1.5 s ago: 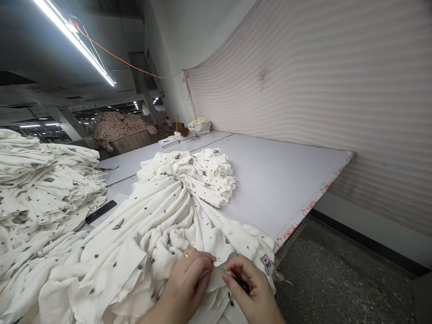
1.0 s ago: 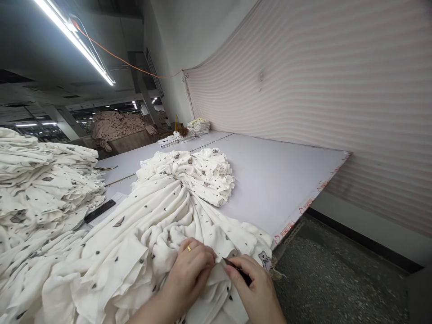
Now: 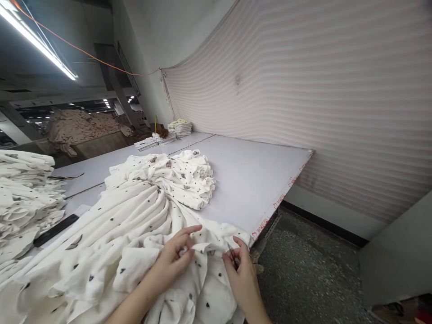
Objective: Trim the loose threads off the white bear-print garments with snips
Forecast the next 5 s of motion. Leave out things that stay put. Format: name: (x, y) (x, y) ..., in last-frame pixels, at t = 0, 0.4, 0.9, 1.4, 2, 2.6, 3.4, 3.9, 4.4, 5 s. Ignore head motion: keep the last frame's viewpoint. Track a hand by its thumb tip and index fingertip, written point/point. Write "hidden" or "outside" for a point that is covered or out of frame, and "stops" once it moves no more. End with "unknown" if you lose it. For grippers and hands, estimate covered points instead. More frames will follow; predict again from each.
black thread snips: (233, 258) (229, 256) (203, 273) (207, 276) (205, 263) (204, 259) (239, 281) (228, 306) (240, 283) (228, 268)
bundle of white bear-print garments: (145, 229) (144, 232) (135, 235) (134, 237) (134, 236) (134, 234) (144, 241) (142, 239) (144, 240) (145, 236)
left hand: (191, 246)/(189, 257) (189, 283)/(189, 270) (181, 271)/(189, 269) (179, 272)/(191, 269) (184, 251)/(187, 252) (189, 250)/(193, 253) (151, 231)/(150, 232) (176, 262)/(170, 279) (215, 301)/(203, 273) (198, 259)/(204, 262)
right hand: (229, 252)/(234, 238) (220, 251)/(217, 252) (203, 275)/(197, 266) (202, 277)/(197, 271) (198, 258)/(194, 248) (196, 259)/(193, 250) (235, 278)/(236, 280) (219, 296)/(214, 293) (231, 276)/(227, 278) (220, 261)/(216, 255)

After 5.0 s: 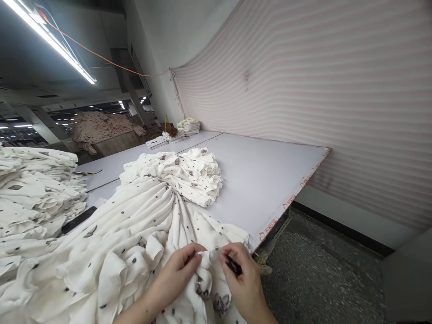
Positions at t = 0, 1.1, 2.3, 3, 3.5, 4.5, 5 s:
black thread snips: (232, 264) (219, 265) (246, 255) (229, 267) (239, 252) (225, 252) (225, 252)
bundle of white bear-print garments: (154, 228) (147, 228) (156, 228) (161, 220) (160, 218) (155, 217) (154, 218)
left hand: (203, 252)/(208, 256) (205, 254)/(204, 258) (177, 258)/(178, 250) (214, 264)/(219, 259) (210, 257)/(211, 261) (209, 246)/(217, 247) (210, 246)/(217, 249)
right hand: (224, 256)/(221, 250) (211, 262)/(207, 255) (239, 253)/(238, 252) (225, 262)/(219, 261) (232, 249)/(232, 255) (217, 248)/(213, 246) (218, 251)/(215, 247)

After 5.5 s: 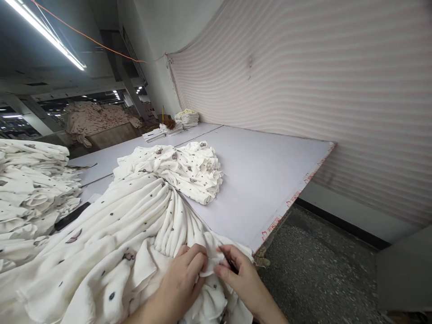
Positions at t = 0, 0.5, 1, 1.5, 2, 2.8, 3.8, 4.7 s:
black thread snips: (229, 261) (248, 273) (230, 291) (217, 296) (208, 295) (215, 266) (204, 274) (202, 270)
bundle of white bear-print garments: (149, 223) (151, 224) (149, 233) (139, 236) (134, 239) (130, 239) stops
left hand: (196, 268)/(202, 275) (168, 241)/(152, 250) (190, 269)/(214, 255) (185, 292)/(185, 280) (178, 286)/(181, 276) (183, 268)/(188, 268) (181, 261)/(182, 266) (185, 265)/(184, 269)
right hand: (217, 264)/(217, 255) (242, 275)/(241, 259) (225, 287)/(218, 280) (215, 296)/(209, 285) (206, 297)/(196, 282) (208, 265)/(205, 265) (195, 275)/(192, 263) (191, 272)/(187, 268)

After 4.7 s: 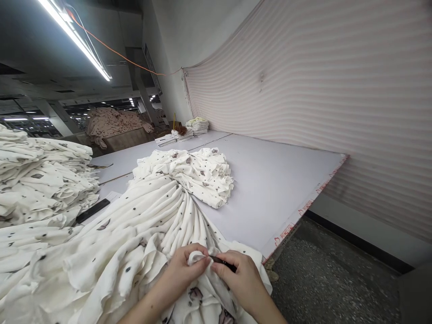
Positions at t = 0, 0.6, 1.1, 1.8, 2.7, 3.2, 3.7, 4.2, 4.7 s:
black thread snips: (224, 264) (260, 275) (247, 268) (231, 276) (229, 291) (217, 295) (221, 285) (217, 281) (217, 278)
bundle of white bear-print garments: (162, 227) (165, 230) (155, 241) (150, 244) (157, 237) (157, 239) (157, 237) stops
left hand: (209, 256)/(207, 261) (174, 246)/(166, 249) (169, 283)/(152, 301) (190, 286)/(190, 280) (184, 286)/(173, 302) (186, 288)/(175, 302) (194, 286)/(177, 301) (203, 274)/(207, 271) (200, 269)/(205, 272)
right hand: (214, 264)/(210, 261) (248, 267)/(247, 269) (243, 267)/(240, 261) (218, 275)/(219, 268) (218, 293)/(214, 284) (209, 301)/(202, 286) (215, 285)/(210, 279) (209, 270)/(206, 270) (205, 277)/(202, 265)

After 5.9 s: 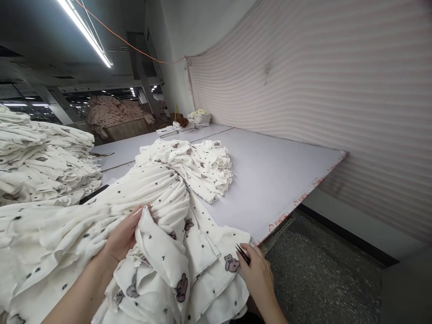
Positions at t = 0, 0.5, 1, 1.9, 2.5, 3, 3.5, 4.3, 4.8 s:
black thread snips: (244, 255) (224, 243) (209, 238) (197, 259) (199, 257) (201, 251) (197, 248) (196, 244) (208, 240)
bundle of white bear-print garments: (162, 216) (149, 218) (150, 214) stops
left hand: (148, 207)/(147, 209) (114, 203)/(110, 210) (177, 237)/(185, 234) (170, 257)/(177, 256) (177, 253)/(182, 252) (184, 241)/(185, 244) (185, 237)/(186, 237) (187, 241)/(190, 240) (178, 232)/(180, 232)
right hand: (241, 253)/(240, 245) (218, 239)/(215, 239) (195, 235)/(192, 235) (188, 260)/(184, 257) (192, 257)/(188, 251) (194, 245)/(194, 246) (191, 240)/(189, 244) (186, 241)/(183, 250) (204, 239)/(201, 241)

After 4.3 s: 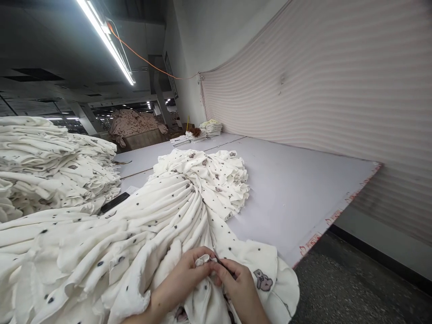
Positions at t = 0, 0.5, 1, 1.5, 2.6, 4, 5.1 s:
black thread snips: (225, 266) (236, 262) (254, 261) (234, 274) (225, 272) (230, 273) (257, 277)
left hand: (217, 264)/(219, 262) (206, 252)/(207, 251) (204, 254)/(204, 246) (211, 257)/(218, 256) (213, 250)/(211, 256) (216, 260)/(216, 263) (166, 228)/(158, 232)
right hand: (214, 263)/(210, 272) (232, 261)/(228, 262) (246, 254)/(244, 262) (227, 269)/(226, 265) (219, 267)/(218, 260) (224, 266)/(220, 268) (255, 274)/(252, 276)

